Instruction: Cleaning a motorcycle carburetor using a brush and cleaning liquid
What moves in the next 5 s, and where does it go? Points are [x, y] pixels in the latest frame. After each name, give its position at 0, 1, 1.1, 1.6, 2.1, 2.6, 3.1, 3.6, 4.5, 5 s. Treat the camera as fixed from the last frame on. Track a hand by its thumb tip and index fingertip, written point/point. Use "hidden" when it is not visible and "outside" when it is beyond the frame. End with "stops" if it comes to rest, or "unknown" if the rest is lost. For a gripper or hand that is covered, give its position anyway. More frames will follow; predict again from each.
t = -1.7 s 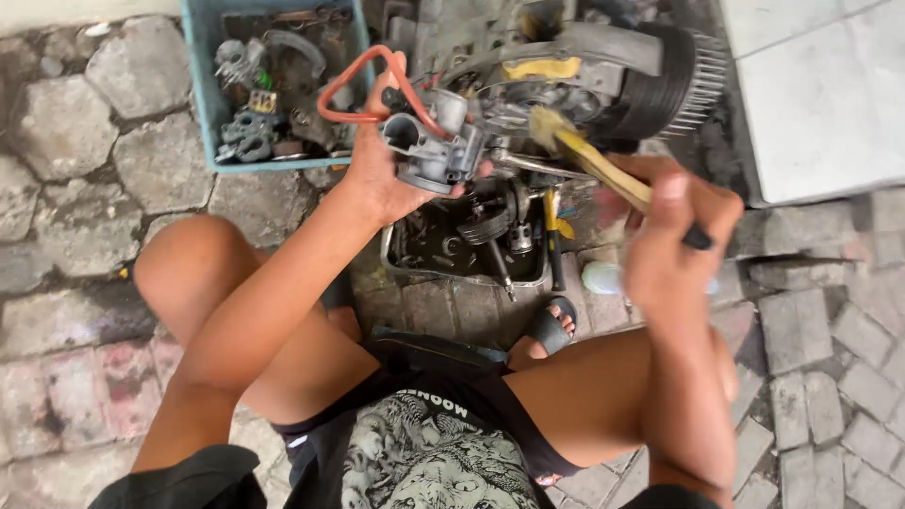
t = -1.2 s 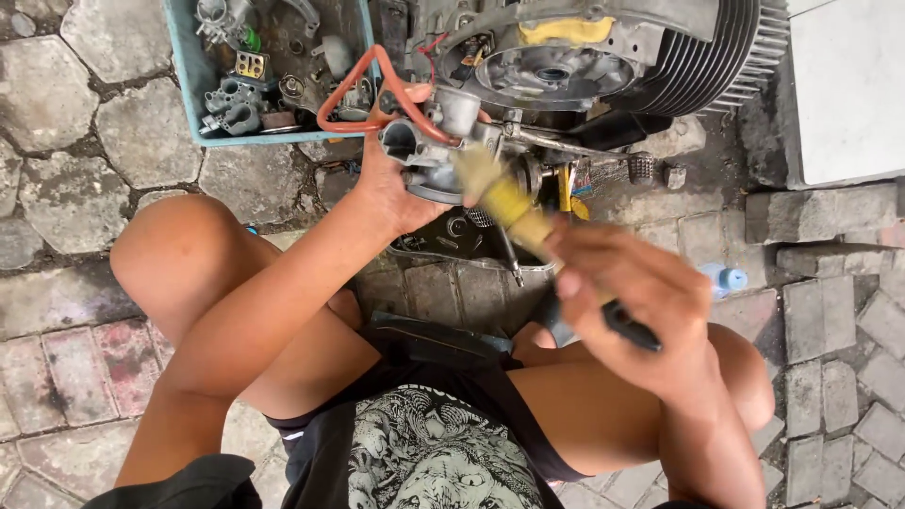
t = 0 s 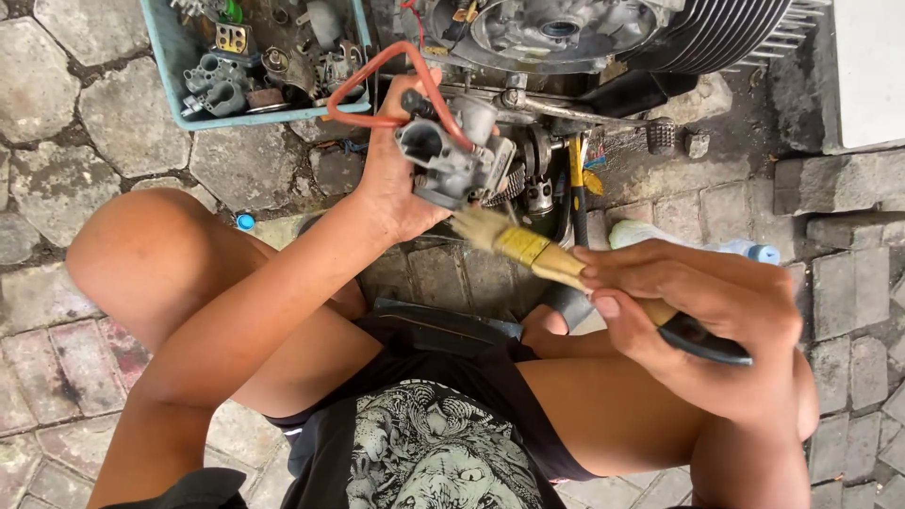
metal carburetor with orange hose: [452, 150] [484, 194] [488, 198] [534, 206] [517, 175] [482, 175] [503, 182] [507, 181] [493, 183] [496, 181]
wooden paintbrush with yellow band: [580, 271] [547, 133] [559, 135] [575, 167] [545, 140] [508, 134] [530, 138] [539, 131] [519, 130] [525, 131]
clear plastic bottle of cleaning liquid: [693, 246] [693, 246] [693, 246] [693, 246] [693, 246] [785, 264] [713, 246] [689, 240] [709, 229] [689, 222]
left hand: [415, 89]/[470, 112] [511, 126]/[566, 149] [515, 134]/[563, 153] [573, 141]/[584, 165] [536, 116]/[555, 134] [494, 113]/[513, 128] [521, 111]/[537, 134] [528, 109]/[539, 128] [495, 114]/[509, 133] [510, 114]/[528, 134]
right hand: [592, 295]/[595, 285] [547, 206]/[557, 173] [567, 216]/[570, 182] [723, 364]/[730, 256] [660, 291]/[767, 292] [744, 246]/[736, 240] [649, 265]/[678, 235] [641, 257]/[683, 220] [654, 248]/[676, 220] [634, 255]/[656, 224]

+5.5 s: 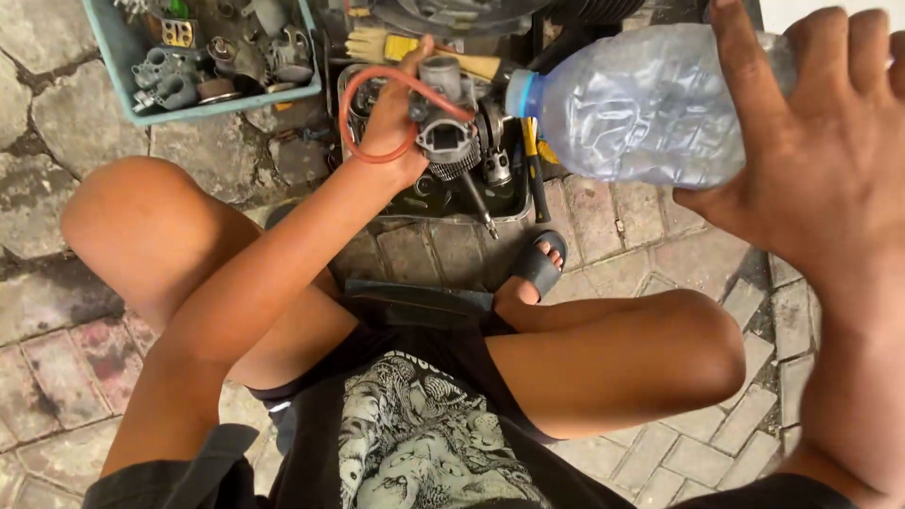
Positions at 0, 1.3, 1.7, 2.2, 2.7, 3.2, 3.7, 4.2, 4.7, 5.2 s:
metal carburetor with orange hose: [444, 116] [405, 126] [394, 111] [396, 93] [427, 94] [436, 97] [420, 128] [364, 110] [376, 91] [380, 122]
wooden paintbrush with yellow band: [438, 57] [397, 49] [395, 41] [399, 28] [445, 43] [449, 45] [448, 74] [509, 115] [497, 132] [494, 131]
clear plastic bottle of cleaning liquid: [707, 107] [271, 19] [160, 7] outside [775, 132] [645, 155] stops
left hand: [429, 51]/[447, 57] [387, 46]/[423, 59] [375, 27]/[413, 50] [369, 29]/[387, 17] [416, 28]/[437, 63] [433, 24]/[451, 61] [421, 47]/[452, 80] [354, 20]/[412, 70] [366, 33]/[414, 55] [370, 64]/[396, 73]
right hand: [682, 181]/outside [558, 145]/outside [555, 158]/[594, 8] [589, 177]/[648, 46] [688, 176]/[752, 148] [626, 231]/[651, 214] [485, 172]/[546, 49] [530, 78]/[537, 131] [494, 109]/[509, 149] [507, 127]/[502, 141]

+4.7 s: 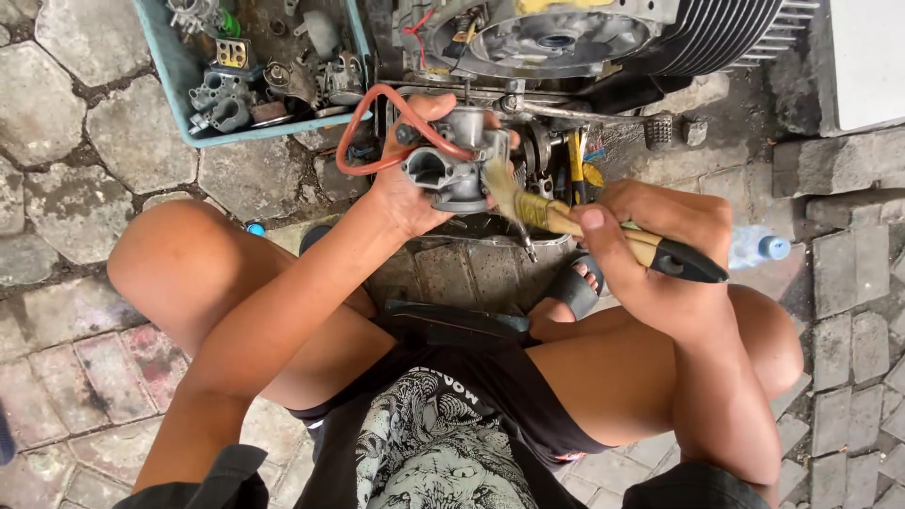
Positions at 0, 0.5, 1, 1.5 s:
metal carburetor with orange hose: [452, 160] [449, 182] [450, 187] [424, 172]
wooden paintbrush with yellow band: [587, 226] [588, 232] [575, 252] [566, 229]
left hand: [448, 104]/[494, 126] [445, 129]/[468, 134] [446, 130]/[467, 138] [406, 94]/[471, 131]
right hand: [588, 207]/[597, 241] [607, 236]/[591, 237] [568, 268]/[576, 242] [572, 260]/[579, 244]

